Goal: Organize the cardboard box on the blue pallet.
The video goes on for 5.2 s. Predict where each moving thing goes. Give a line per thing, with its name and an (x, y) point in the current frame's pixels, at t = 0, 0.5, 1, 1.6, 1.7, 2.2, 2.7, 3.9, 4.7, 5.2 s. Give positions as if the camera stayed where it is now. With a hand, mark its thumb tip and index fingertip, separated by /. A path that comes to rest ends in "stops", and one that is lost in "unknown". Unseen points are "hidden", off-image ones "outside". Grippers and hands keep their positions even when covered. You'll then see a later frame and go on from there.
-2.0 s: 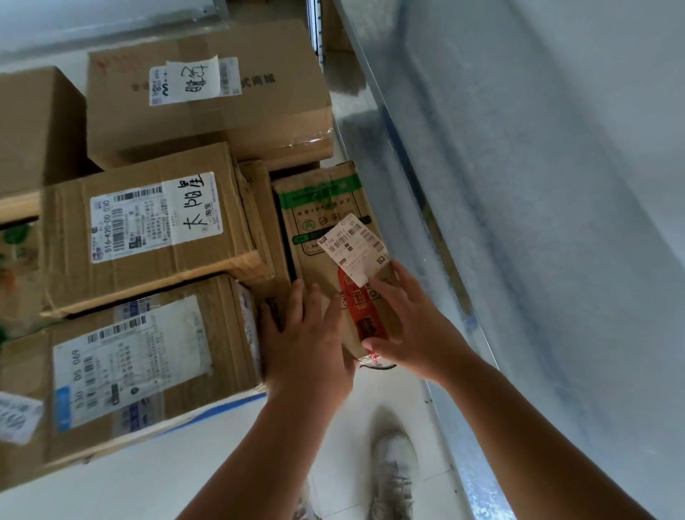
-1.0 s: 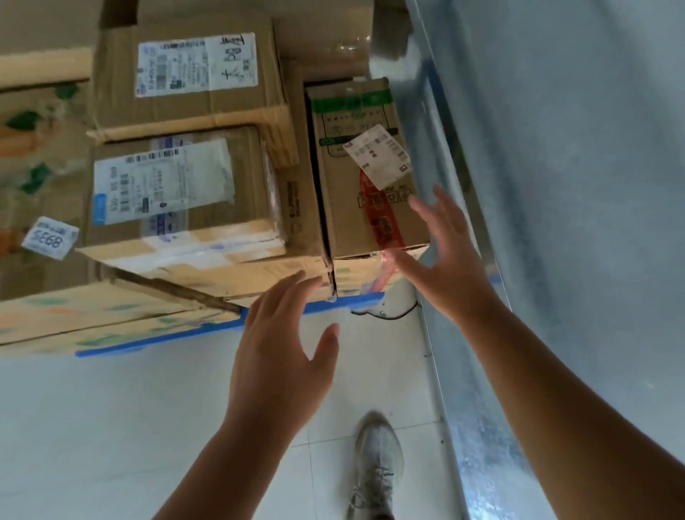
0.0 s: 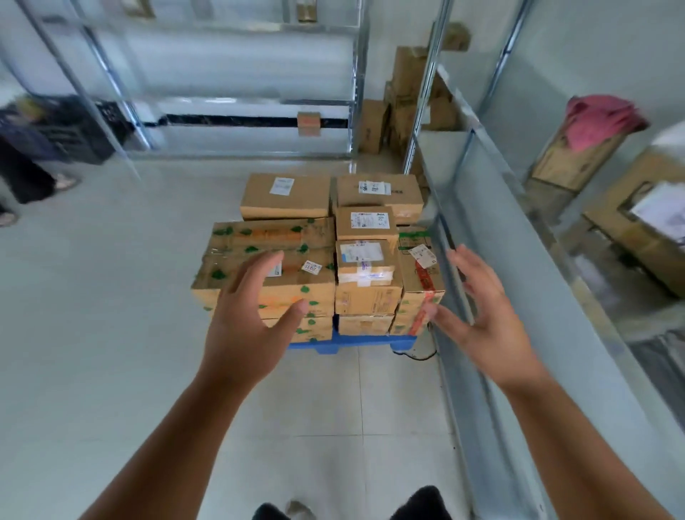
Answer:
left hand: (300, 304)/(280, 254) (247, 403)/(197, 311) outside/(41, 436) outside outside outside/(196, 457) (410, 509)/(401, 399) outside/(16, 442) (270, 427)/(247, 339) (347, 345)/(331, 284)
right hand: (429, 310)/(446, 252) (460, 392)/(472, 272) outside/(391, 398) outside outside outside/(537, 490) outside/(613, 412) outside/(246, 478) (467, 449)/(480, 359) (486, 346)/(496, 289)

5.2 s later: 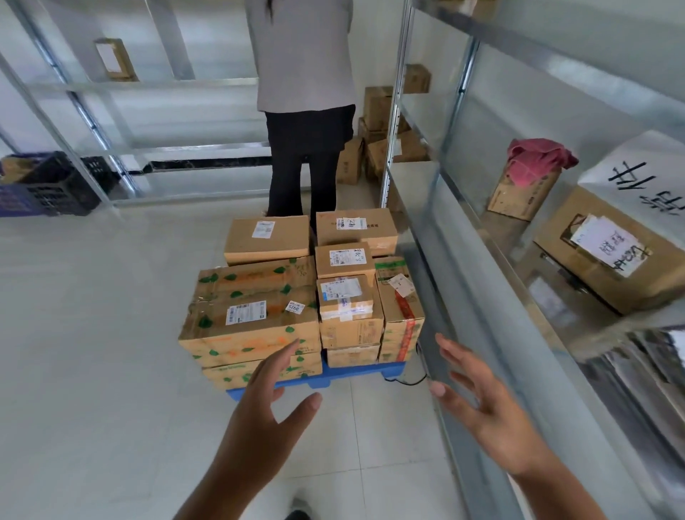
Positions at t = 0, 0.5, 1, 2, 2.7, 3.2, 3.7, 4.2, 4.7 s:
left hand: (315, 397)/(298, 343) (337, 323)/(318, 297) (336, 321)/(317, 290) (335, 327)/(320, 297) (345, 330)/(330, 311) (335, 322)/(321, 297) (328, 284)/(312, 264) (290, 279)/(273, 239) (252, 346)/(229, 293)
right hand: (433, 388)/(436, 338) (400, 344)/(403, 317) (383, 323)/(384, 303) (381, 327)/(381, 306) (383, 326)/(381, 304) (373, 327)/(370, 304) (364, 290)/(369, 269) (330, 278)/(340, 236) (315, 319)/(317, 262)

